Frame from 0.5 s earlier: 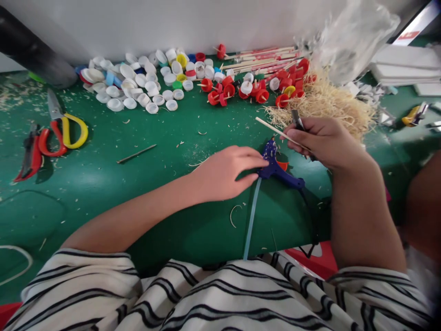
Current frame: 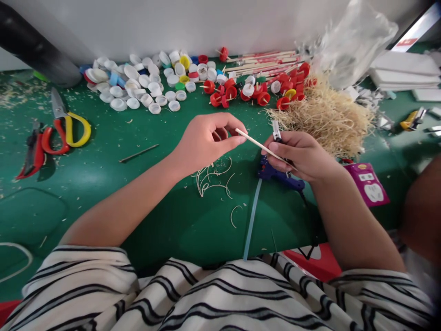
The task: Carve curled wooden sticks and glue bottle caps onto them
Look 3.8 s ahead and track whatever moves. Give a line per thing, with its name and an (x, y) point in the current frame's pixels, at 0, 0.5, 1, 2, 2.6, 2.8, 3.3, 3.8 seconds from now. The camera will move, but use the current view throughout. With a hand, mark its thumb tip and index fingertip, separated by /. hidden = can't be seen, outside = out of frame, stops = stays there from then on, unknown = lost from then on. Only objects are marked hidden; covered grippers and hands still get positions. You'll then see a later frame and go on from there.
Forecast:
thin wooden stick: (262, 146) (261, 145) (260, 147) (232, 120) (232, 123) (233, 123) (228, 126) (204, 143)
small black craft knife: (277, 135) (277, 134) (277, 134) (280, 141) (286, 141) (285, 142) (272, 156) (227, 172)
left hand: (241, 139)/(244, 137) (240, 141)/(243, 134) (241, 137)/(243, 139) (224, 90)/(215, 99) (211, 104)/(218, 95) (206, 96)/(220, 86) (209, 89)/(216, 90) (203, 120)/(209, 127)
right hand: (266, 145)/(265, 155) (266, 145)/(266, 154) (267, 147)/(265, 155) (260, 159)/(266, 158) (257, 164)/(265, 156) (256, 163)/(265, 156) (252, 171)/(255, 163) (231, 174)/(225, 170)

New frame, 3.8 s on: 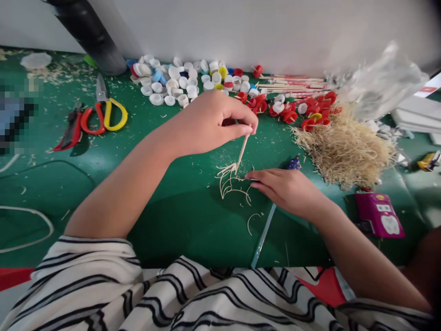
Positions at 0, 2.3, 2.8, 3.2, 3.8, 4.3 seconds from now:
thin wooden stick: (243, 149) (241, 150) (242, 147) (242, 147) (239, 143) (239, 141)
small black craft knife: (251, 179) (262, 244) (279, 215) (294, 190) (246, 152) (246, 155)
left hand: (250, 128)/(250, 135) (256, 133)/(242, 147) (252, 134)/(247, 147) (253, 132)/(245, 144) (244, 127)/(243, 136) (245, 126)/(245, 134)
right hand: (256, 182)/(248, 177) (253, 258)/(261, 247) (252, 262)/(255, 267) (265, 192)/(265, 194) (251, 157)/(245, 152) (246, 161)/(241, 162)

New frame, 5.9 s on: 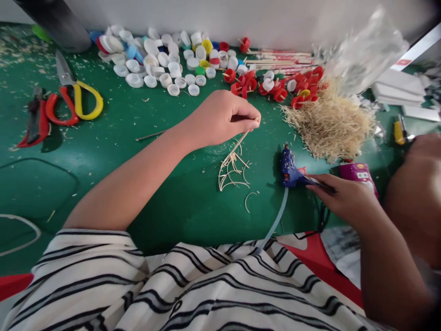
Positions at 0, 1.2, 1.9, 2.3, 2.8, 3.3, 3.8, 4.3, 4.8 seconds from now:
thin wooden stick: (242, 139) (241, 135) (230, 131) (236, 118) (237, 111) (240, 99) (256, 94) (245, 124) (237, 100)
small black craft knife: (320, 185) (308, 166) (306, 157) (303, 147) (252, 147) (272, 133) (318, 121) (314, 146) (252, 158)
blue hot glue gun: (292, 172) (301, 183) (292, 190) stops
left hand: (255, 125)/(249, 132) (247, 123)/(248, 128) (242, 110)/(242, 110) (248, 95)/(250, 93) (249, 81)/(249, 87) (230, 39)/(241, 59) (255, 60)/(253, 55) (246, 54)/(252, 80) (232, 29)/(238, 52)
right hand: (309, 186)/(305, 179) (296, 167)/(294, 169) unknown

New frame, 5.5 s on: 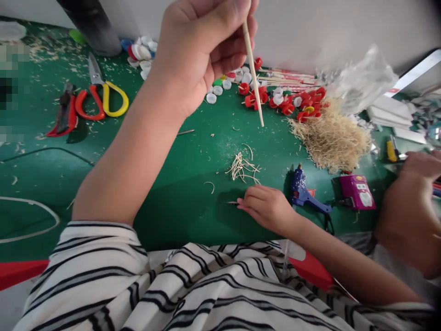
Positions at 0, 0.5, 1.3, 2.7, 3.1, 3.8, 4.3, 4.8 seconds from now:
thin wooden stick: (253, 72) (255, 69) (277, 82) (264, 100) (243, 120) (247, 128) (246, 130) (245, 125)
small black craft knife: (236, 203) (228, 178) (203, 137) (285, 123) (297, 117) (248, 138) (244, 151) (245, 140)
left hand: outside/(257, 8) outside/(255, 11) outside/(303, 1) (280, 29)/(293, 46) (251, 99)/(252, 102) (253, 116)/(253, 122) (254, 116)/(252, 122) (266, 112)/(245, 118)
right hand: (239, 202)/(242, 207) (224, 179)/(224, 181) (173, 138)/(189, 128) (273, 131)/(271, 124) (291, 131)/(295, 123) (253, 141)/(247, 136) (247, 152)/(243, 150) (251, 145)/(245, 139)

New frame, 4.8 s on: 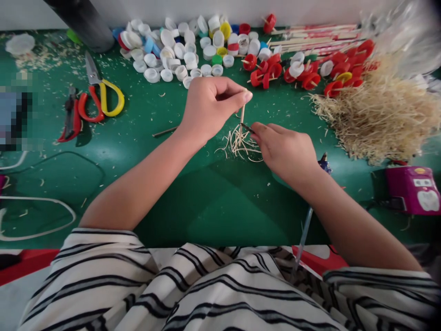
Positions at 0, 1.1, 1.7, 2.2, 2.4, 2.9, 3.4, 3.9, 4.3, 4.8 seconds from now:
small black craft knife: (249, 130) (247, 134) (247, 138) (247, 136) (249, 146) (247, 134) (251, 143) (249, 128) (248, 144) (248, 132)
left hand: (268, 91)/(246, 102) (252, 87)/(236, 104) (258, 88)/(233, 104) (253, 87)/(228, 106) (259, 88)/(229, 107) (264, 86)/(226, 105) (251, 91)/(226, 106) (258, 95)/(238, 108) (254, 92)/(233, 106) (250, 93)/(237, 106)
right hand: (256, 135)/(251, 128) (254, 138)/(250, 134) (253, 141)/(249, 137) (254, 142)/(250, 136) (252, 146)/(250, 143) (253, 137)/(250, 130) (255, 146)/(252, 140) (254, 133)/(251, 126) (254, 147)/(250, 143) (254, 136)/(251, 130)

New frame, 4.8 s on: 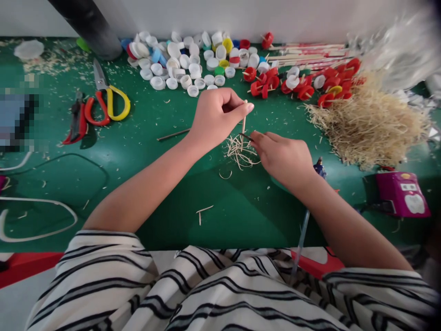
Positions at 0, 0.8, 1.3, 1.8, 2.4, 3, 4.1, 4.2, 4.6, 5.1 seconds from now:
thin wooden stick: (244, 123) (244, 126) (243, 126) (242, 129) (243, 129) (242, 113) (224, 90) (227, 90) (238, 105) (240, 112)
small black craft knife: (248, 138) (248, 141) (249, 148) (248, 155) (252, 154) (261, 152) (224, 194) (220, 210) (244, 167) (239, 183)
left hand: (250, 103)/(239, 115) (248, 109)/(239, 119) (245, 110)/(236, 119) (247, 110)/(234, 120) (247, 112)/(234, 119) (246, 90)/(232, 102) (251, 42)/(220, 67) (253, 49)/(222, 72) (261, 71)/(234, 90) (240, 90)/(246, 96)
right hand: (254, 142)/(251, 137) (253, 145)/(250, 141) (253, 151)/(249, 146) (261, 160)/(249, 149) (261, 160)/(254, 155) (258, 151)/(251, 145) (223, 202)/(215, 186) (218, 214)/(204, 198) (244, 168)/(237, 154) (245, 183)/(226, 170)

